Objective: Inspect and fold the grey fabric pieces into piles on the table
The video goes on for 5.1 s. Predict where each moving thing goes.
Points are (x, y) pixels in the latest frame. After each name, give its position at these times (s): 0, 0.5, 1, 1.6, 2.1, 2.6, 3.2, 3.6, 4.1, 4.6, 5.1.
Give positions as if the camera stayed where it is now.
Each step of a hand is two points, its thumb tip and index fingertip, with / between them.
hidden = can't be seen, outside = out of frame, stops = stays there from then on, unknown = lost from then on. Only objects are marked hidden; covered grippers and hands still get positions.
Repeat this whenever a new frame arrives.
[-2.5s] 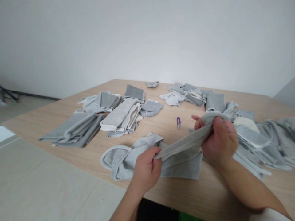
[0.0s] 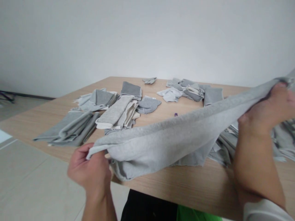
heather grey fabric piece: (177, 140) (176, 139) (169, 145) (155, 155) (152, 161) (151, 153) (137, 164) (159, 159) (170, 159) (175, 169) (176, 162)
left hand: (103, 144)/(96, 142) (104, 142)/(96, 146) (110, 140)/(107, 144) (104, 139)/(104, 147) (146, 147)/(146, 148) (155, 151)/(157, 149) (165, 175)/(165, 148) (158, 163)/(163, 153) (158, 171)/(164, 164) (148, 168)/(152, 171) (137, 145)/(139, 141)
right hand: (275, 86)/(272, 98) (293, 88)/(294, 104) unknown

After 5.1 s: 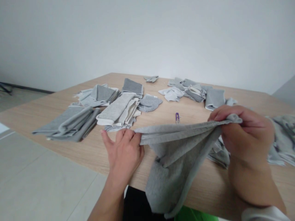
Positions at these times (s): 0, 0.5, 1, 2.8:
heather grey fabric piece: (179, 162) (181, 154) (186, 144) (173, 142)
left hand: (139, 143)/(141, 139) (122, 142)/(124, 140) (110, 137)/(107, 118) (142, 115)/(146, 109)
right hand: (220, 122)/(217, 123) (243, 103)/(242, 99) unknown

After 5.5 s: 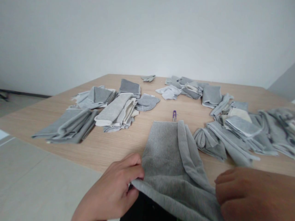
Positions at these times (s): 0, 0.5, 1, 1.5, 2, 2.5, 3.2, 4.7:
heather grey fabric piece: (173, 169) (174, 172) (174, 155) (169, 138) (169, 138) (168, 139) (168, 137) (169, 137)
left hand: (131, 187)/(139, 187) (137, 197)/(149, 195) (138, 149)/(142, 142) (146, 120)/(146, 114) (153, 115)/(150, 114) (151, 124)/(145, 125) (152, 135)/(144, 142) (166, 141)/(164, 141)

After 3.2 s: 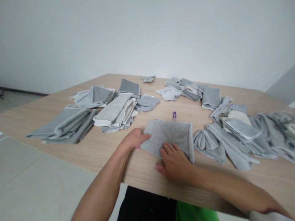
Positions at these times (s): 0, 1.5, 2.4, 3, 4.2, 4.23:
heather grey fabric piece: (168, 139) (169, 139) (168, 142) (166, 141) (146, 126) (146, 126)
left hand: (151, 136)/(144, 143) (166, 142)/(164, 143) (157, 159)/(164, 161) (153, 140)/(146, 139) (143, 128)/(138, 121) (147, 132)/(142, 122)
right hand: (157, 166)/(161, 151) (154, 190)/(158, 161) (150, 204)/(158, 179) (158, 168)/(162, 150) (154, 177)/(156, 155) (154, 177)/(156, 155)

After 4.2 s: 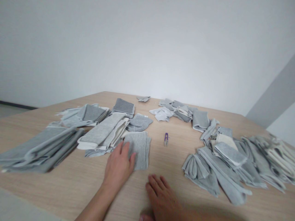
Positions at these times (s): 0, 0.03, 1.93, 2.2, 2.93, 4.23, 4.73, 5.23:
heather grey fabric piece: (137, 150) (137, 150) (129, 143) stops
pale fabric piece with dark grey reverse: (162, 114) (162, 114) (161, 112) (161, 112) (168, 101) hidden outside (166, 173)
left hand: (134, 153)/(129, 143) (137, 156)/(133, 145) (139, 175)/(137, 162) stops
right hand: (140, 220)/(145, 186) (140, 220)/(145, 186) (164, 121)/(167, 120) (164, 119)/(167, 119) (181, 78)/(178, 81) unknown

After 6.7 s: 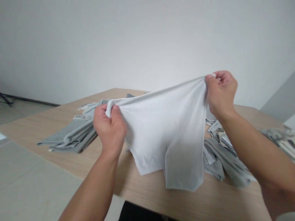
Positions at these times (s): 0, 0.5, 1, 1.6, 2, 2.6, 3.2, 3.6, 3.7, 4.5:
pale fabric piece with dark grey reverse: (165, 134) (164, 127) (159, 140) (161, 156) (167, 156) (166, 153) (167, 154) (166, 150) (166, 146) (169, 126)
right hand: (208, 75)/(212, 78) (204, 78)/(211, 85) (185, 101)/(191, 109) (165, 125)/(171, 139) (161, 134)/(165, 148) (166, 140)/(171, 148) (175, 137)/(180, 146) (180, 131)/(184, 140) (181, 127)/(184, 136) (192, 90)/(186, 97)

